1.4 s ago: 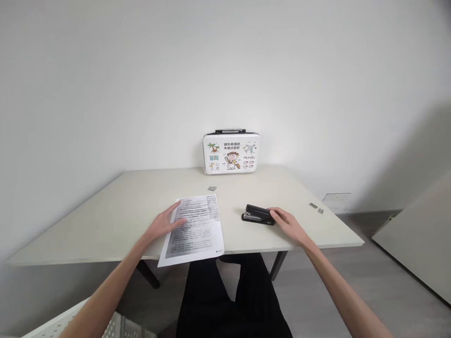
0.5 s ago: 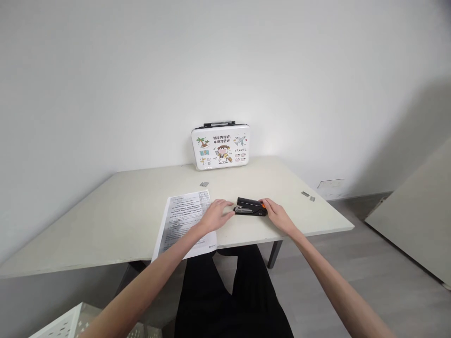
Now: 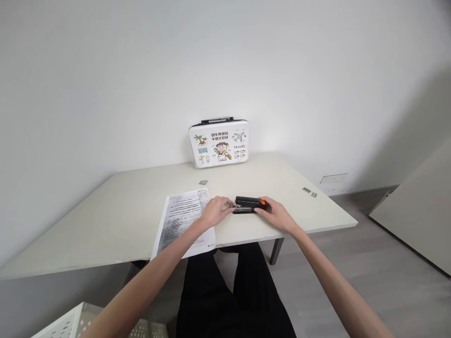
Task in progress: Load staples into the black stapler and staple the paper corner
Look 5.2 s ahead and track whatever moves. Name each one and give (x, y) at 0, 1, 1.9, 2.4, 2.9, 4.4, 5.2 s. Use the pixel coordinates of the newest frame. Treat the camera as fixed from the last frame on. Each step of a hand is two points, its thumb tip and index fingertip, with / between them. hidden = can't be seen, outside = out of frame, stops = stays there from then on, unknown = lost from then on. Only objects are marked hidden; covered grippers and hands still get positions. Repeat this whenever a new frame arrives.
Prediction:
strip of staples: (203, 183) (203, 183) (206, 181) (226, 200) (230, 206) stops
left hand: (234, 209)/(233, 207) (201, 183)/(202, 179) (204, 180)/(210, 182) (227, 197)/(231, 197) (230, 205)/(233, 203) (225, 199)/(224, 202) (228, 201)/(232, 200)

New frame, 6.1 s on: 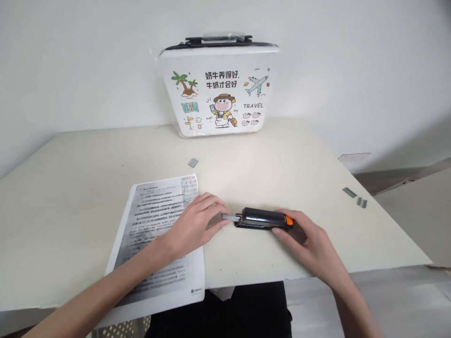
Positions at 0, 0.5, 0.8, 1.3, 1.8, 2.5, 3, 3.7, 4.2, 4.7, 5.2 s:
black stapler with orange button: (264, 220) (263, 230) (263, 228) (263, 228) (255, 217) (254, 217) (257, 220) (253, 224) (244, 228) stops
printed paper sheets: (159, 240) (159, 240) (159, 240) (159, 240) (159, 240) (180, 243) (193, 244) (205, 245) (209, 244) (211, 245) (207, 245)
strip of staples: (230, 217) (235, 239) hidden hidden hidden hidden hidden hidden hidden hidden hidden
left hand: (230, 222)/(232, 217) (231, 245)/(229, 241) (249, 230)/(236, 226) (211, 208)/(207, 208) (182, 302)/(197, 246) (181, 300)/(222, 272) (193, 304)/(239, 277) (240, 242)/(239, 202) (243, 241)/(243, 212) (242, 240)/(244, 211) (240, 237)/(243, 212)
right hand: (277, 229)/(275, 215) (276, 235)/(272, 221) (275, 233)/(274, 220) (273, 234)/(274, 221) (262, 225)/(267, 215) (263, 224)/(266, 213) (264, 227)/(264, 215) (239, 198)/(234, 190) (221, 210)/(219, 201) (221, 211)/(220, 201) (226, 210)/(219, 195)

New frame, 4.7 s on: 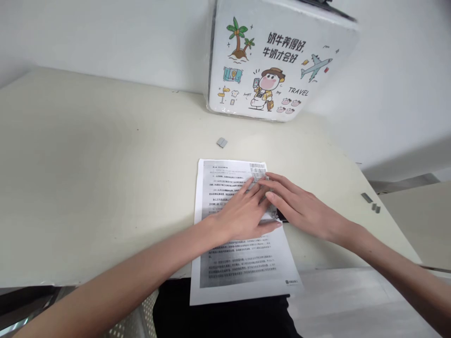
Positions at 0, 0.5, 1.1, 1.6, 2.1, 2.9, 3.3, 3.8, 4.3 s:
black stapler with orange button: (281, 215) (285, 214) (289, 212) (320, 215) (337, 211) (362, 204) (299, 175) (245, 168) (243, 169)
printed paper sheets: (240, 227) (237, 227) (236, 227) (238, 228) (265, 228) (326, 174) (324, 180) stops
left hand: (282, 226)/(280, 198) (282, 223)/(279, 198) (283, 226)/(278, 190) (271, 233)/(276, 194) (245, 274)/(266, 224) (321, 189)/(319, 171) (245, 171)/(242, 172) (224, 152)/(220, 156) (204, 132)/(210, 142)
right hand: (270, 195)/(257, 184) (267, 194)/(254, 178) (292, 202)/(279, 183) (332, 224)/(330, 210) (356, 218)/(346, 214) (380, 211)/(375, 213) (313, 178)/(311, 178) (254, 167)/(252, 164) (270, 155)/(256, 164)

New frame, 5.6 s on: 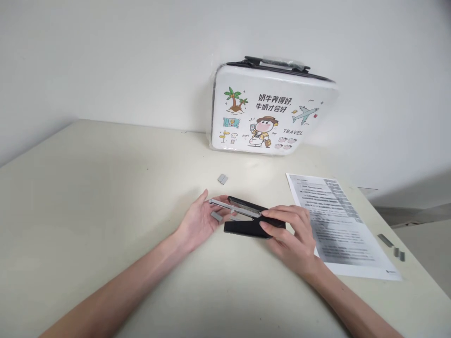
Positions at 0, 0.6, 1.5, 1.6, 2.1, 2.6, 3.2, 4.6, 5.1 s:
black stapler with orange button: (252, 219) (259, 209) (229, 169) (229, 163) stops
strip of staples: (217, 216) (213, 213) (207, 208) (209, 208) (286, 226) (384, 217) (380, 223) stops
left hand: (211, 191)/(227, 199) (231, 207)/(243, 197) (199, 185)/(214, 186) (200, 185)/(218, 186) (214, 188)/(235, 197) (213, 187)/(225, 187) stops
right hand: (270, 224)/(260, 230) (270, 217)/(271, 213) (227, 179)/(228, 167) (217, 202)/(215, 190) (291, 231)/(286, 225) (387, 219)/(385, 220) (349, 245)/(341, 222) (319, 240)/(323, 213) (310, 252)/(316, 220)

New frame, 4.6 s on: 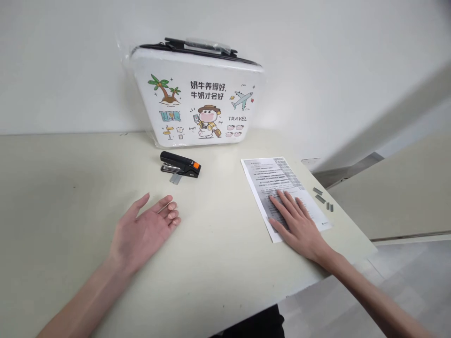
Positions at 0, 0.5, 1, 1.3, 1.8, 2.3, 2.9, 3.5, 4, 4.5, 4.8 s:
black stapler with orange button: (180, 165) (180, 165) (180, 165) (180, 165) (180, 165) (181, 168) (236, 178) (255, 214) stops
printed paper sheets: (282, 196) (277, 206) (217, 263) (197, 278) (157, 284) (155, 265) stops
left hand: (152, 198)/(164, 197) (151, 198)/(164, 197) (190, 222)/(191, 222) (189, 227)/(190, 227) (168, 214)/(166, 212) (165, 214)/(165, 214) (158, 212)/(162, 212) (161, 206)/(160, 202) (237, 222)/(234, 217) (233, 220)/(225, 220) (203, 211)/(199, 207)
right hand: (272, 221)/(271, 196) (264, 234)/(265, 205) (204, 326)/(195, 264) (236, 270)/(223, 235) (216, 250)/(204, 234) (187, 177)/(191, 164) (241, 187)/(245, 180) (272, 216)/(264, 205) (275, 205)/(269, 208) stops

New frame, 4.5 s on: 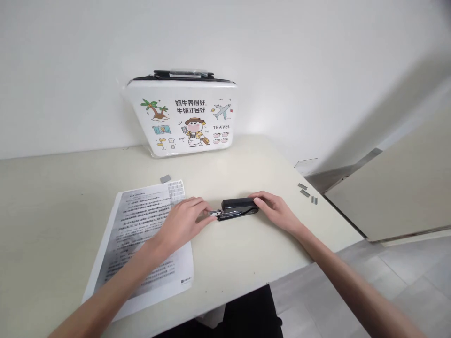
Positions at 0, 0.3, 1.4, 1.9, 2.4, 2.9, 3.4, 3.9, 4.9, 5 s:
black stapler with orange button: (239, 208) (238, 208) (238, 208) (239, 209) (238, 209) (238, 209) (238, 208) (238, 208) (234, 222) (234, 223)
strip of staples: (164, 179) (164, 179) (168, 175) (159, 171) (197, 192) (212, 213) (214, 213) (215, 214) hidden hidden
left hand: (215, 215)/(209, 216) (189, 208)/(187, 206) (175, 178)/(173, 174) (170, 175)/(166, 173) (196, 195)/(201, 189) (212, 215)/(217, 211) (212, 216)/(217, 211) (213, 216)/(217, 213) (224, 230)/(217, 230) (224, 229)/(217, 227)
right hand: (255, 198)/(249, 201) (255, 198)/(249, 202) (255, 197)/(250, 203) (255, 197)/(250, 204) (254, 198)/(249, 204) (255, 199)/(248, 202) (255, 198)/(249, 203) (254, 198)/(249, 203) (244, 223)/(242, 215) (244, 224)/(242, 215)

